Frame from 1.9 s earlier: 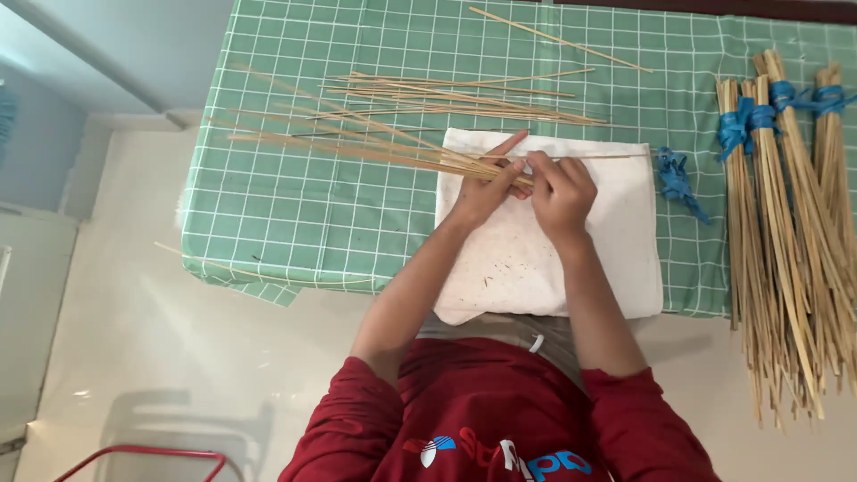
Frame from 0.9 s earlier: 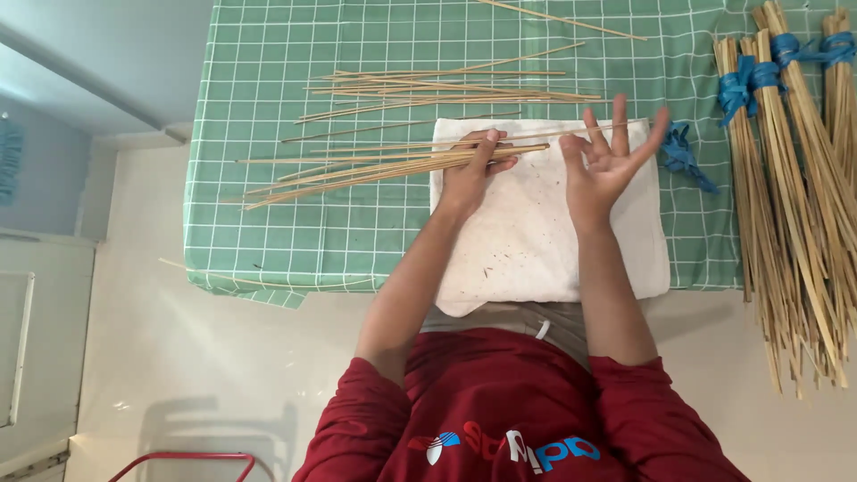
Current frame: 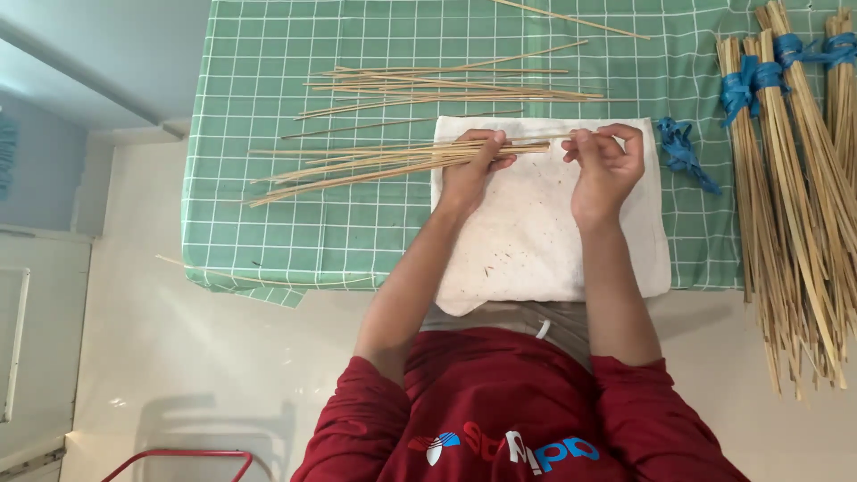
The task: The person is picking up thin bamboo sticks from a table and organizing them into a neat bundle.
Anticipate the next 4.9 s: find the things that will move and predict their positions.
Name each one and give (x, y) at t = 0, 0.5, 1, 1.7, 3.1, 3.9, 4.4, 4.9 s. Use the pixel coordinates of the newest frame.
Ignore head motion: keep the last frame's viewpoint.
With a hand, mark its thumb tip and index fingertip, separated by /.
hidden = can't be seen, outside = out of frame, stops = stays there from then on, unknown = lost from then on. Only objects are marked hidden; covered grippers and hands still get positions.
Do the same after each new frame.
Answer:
large bundle of thin bamboo sticks: (398, 165) (399, 162) (394, 161) (385, 177) (377, 175) (381, 172) (390, 173) (392, 167)
thin dark bamboo stick: (402, 122) (402, 122) (402, 122) (402, 122) hidden (458, 121) (421, 153) hidden
left hand: (500, 132)/(501, 136) (500, 132)/(500, 137) (500, 133)/(499, 150) (480, 133)/(510, 149) (479, 131)/(505, 149) (483, 128)/(515, 142) (495, 134)/(507, 151) (494, 139)/(507, 140)
right hand: (582, 132)/(601, 133) (557, 144)/(555, 137) (544, 150)/(550, 149) (577, 113)/(571, 117) (618, 114)/(648, 79) (580, 133)/(603, 85) (560, 142)/(557, 116) (554, 153)/(544, 140)

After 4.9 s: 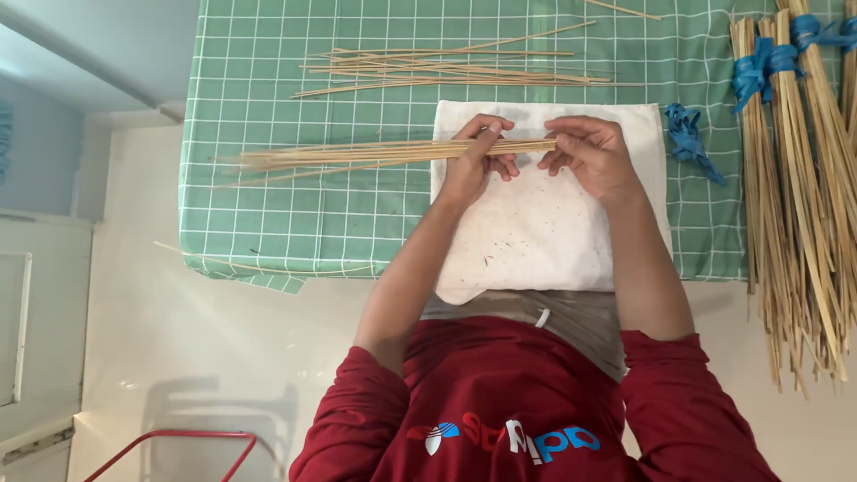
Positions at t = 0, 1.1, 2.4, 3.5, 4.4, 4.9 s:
small bunch of thin bamboo sticks: (462, 75) (462, 75) (647, 24) (439, 119) hidden hidden
left hand: (496, 125)/(510, 126) (495, 120)/(517, 142) (500, 124)/(512, 98) (496, 121)/(513, 120) (468, 110)/(496, 124) (460, 108)/(494, 128)
right hand: (558, 140)/(548, 126) (578, 90)/(589, 69) (688, 72)/(690, 69) (551, 135)/(553, 125) (623, 92)/(628, 98) (785, 88)/(787, 76)

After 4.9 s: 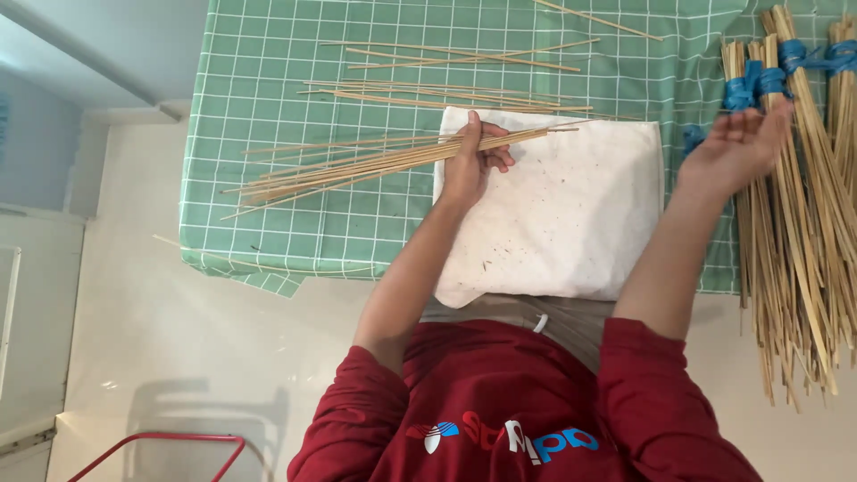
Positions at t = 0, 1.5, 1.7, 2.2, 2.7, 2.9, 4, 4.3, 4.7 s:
left hand: (471, 114)/(503, 135) (480, 116)/(502, 131) (479, 115)/(502, 130) (488, 117)/(502, 134) (488, 117)/(506, 130) (482, 115)/(503, 127) (500, 122)/(523, 127) (511, 129)/(531, 137) (495, 120)/(510, 103)
right hand: (784, 109)/(785, 98) (637, 96)/(673, 99) (639, 96)/(671, 100) (610, 106)/(642, 99) (569, 127)/(565, 118) (560, 140)/(562, 105) (551, 136)/(551, 124) (547, 141)/(540, 132) (560, 137)/(559, 132)

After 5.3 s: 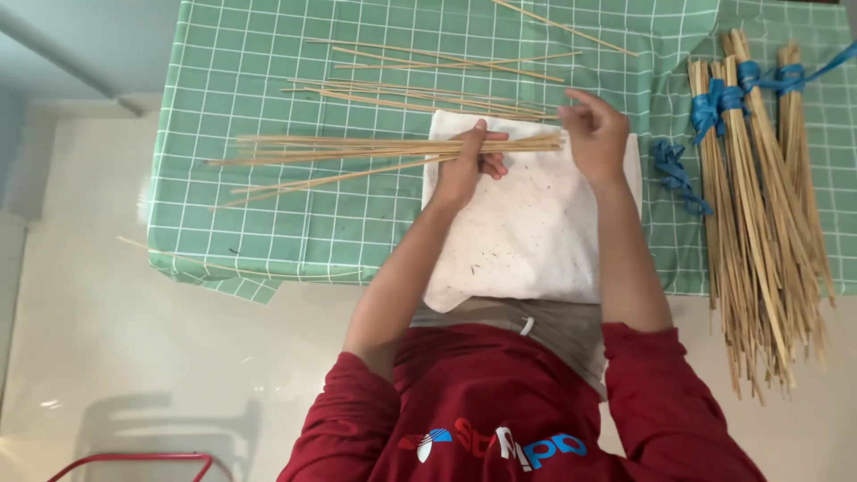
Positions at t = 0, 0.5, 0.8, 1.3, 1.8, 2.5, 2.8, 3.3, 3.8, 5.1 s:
large bundle of thin bamboo sticks: (391, 150) (393, 145) (397, 146) (392, 146) (392, 149) (384, 160) (385, 161) (392, 163) (413, 150) (411, 145)
small bunch of thin bamboo sticks: (426, 99) (425, 98) (428, 102) (469, 92) (499, 39) (417, 120) (419, 101) hidden hidden hidden
left hand: (479, 124)/(505, 133) (487, 123)/(511, 142) (486, 124)/(511, 140) (482, 122)/(507, 139) (490, 124)/(512, 137) (496, 126)/(512, 121) (501, 133)/(505, 116) (489, 126)/(496, 136) (493, 127)/(497, 145) (485, 125)/(497, 152)
right hand: (561, 109)/(568, 89) (523, 113)/(530, 97) (527, 109)/(527, 109) (599, 80)/(585, 92) (630, 99)/(625, 90) (556, 135)/(543, 131) (550, 136)/(543, 130) (552, 132)/(537, 138) (667, 105)/(605, 104) (569, 131)/(566, 166)

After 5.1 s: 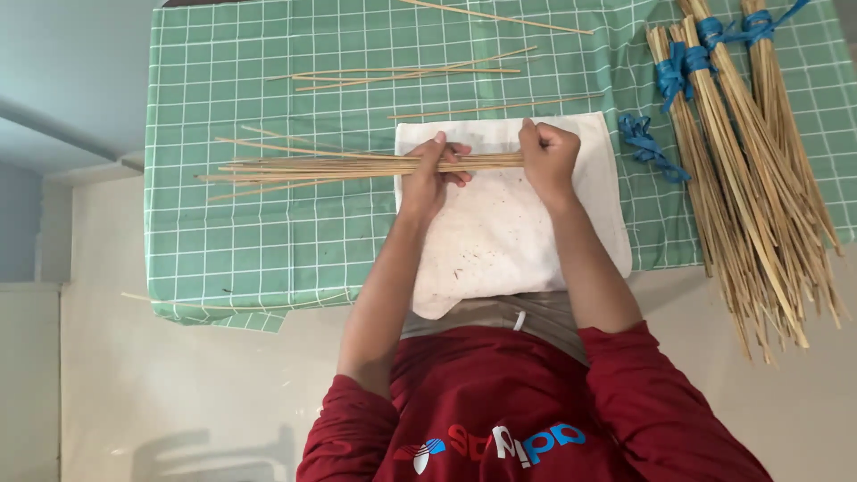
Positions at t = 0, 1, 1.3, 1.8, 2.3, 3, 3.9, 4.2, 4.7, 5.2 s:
single thin bamboo stick: (495, 107) (495, 107) (495, 107) (495, 107) (495, 107) (500, 110) (397, 154) hidden hidden hidden
left hand: (439, 135)/(457, 159) (460, 144)/(482, 148) (472, 150)/(482, 151) (474, 152)/(482, 171) (462, 156)/(469, 177) (451, 153)/(458, 176) (451, 140)/(472, 168) (451, 144)/(467, 169) (459, 148)/(469, 174) (471, 148)/(476, 156)
right hand: (529, 124)/(532, 160) (562, 105)/(513, 140) (511, 120)/(511, 151) (531, 126)/(532, 160) (524, 130)/(527, 166) (558, 99)/(550, 102) (491, 144)/(483, 142) (493, 133)/(491, 130) (512, 132)/(520, 178) (527, 142)/(524, 173)

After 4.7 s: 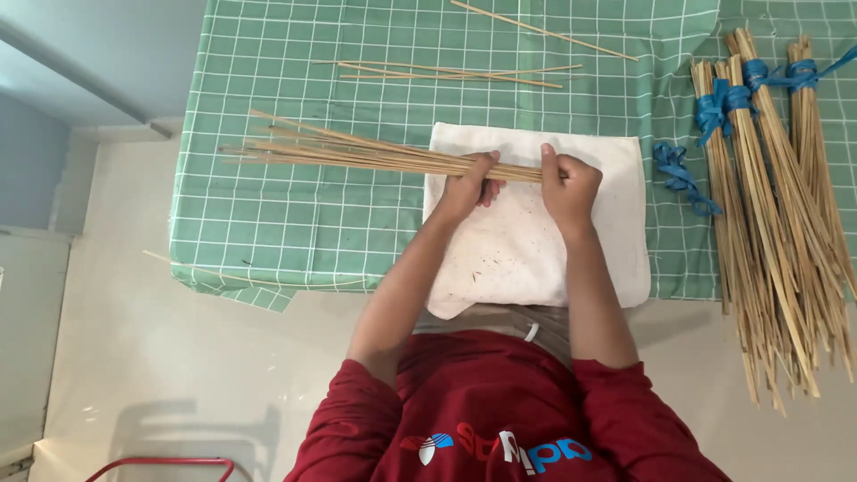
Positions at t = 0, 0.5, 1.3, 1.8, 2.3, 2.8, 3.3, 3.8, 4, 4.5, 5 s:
small bunch of thin bamboo sticks: (451, 74) (451, 74) (435, 71) (443, 81) (476, 60) (415, 134) hidden hidden hidden hidden hidden
left hand: (496, 153)/(501, 179) (508, 154)/(511, 162) (508, 153)/(507, 168) (512, 152)/(507, 169) (503, 145)/(506, 157) (496, 139)/(507, 148) (503, 148)/(508, 159) (494, 145)/(513, 163) (486, 140)/(509, 161) (485, 140)/(505, 160) (479, 135)/(503, 156)
right hand: (549, 144)/(551, 189) (562, 156)/(555, 186) (540, 95)/(531, 70) (548, 98)/(547, 96) (569, 119)/(568, 118) (533, 155)/(533, 158) (563, 139)/(527, 157) (539, 156)/(549, 164) (549, 143)/(546, 154) (567, 123)/(570, 114) (608, 155)/(613, 162)

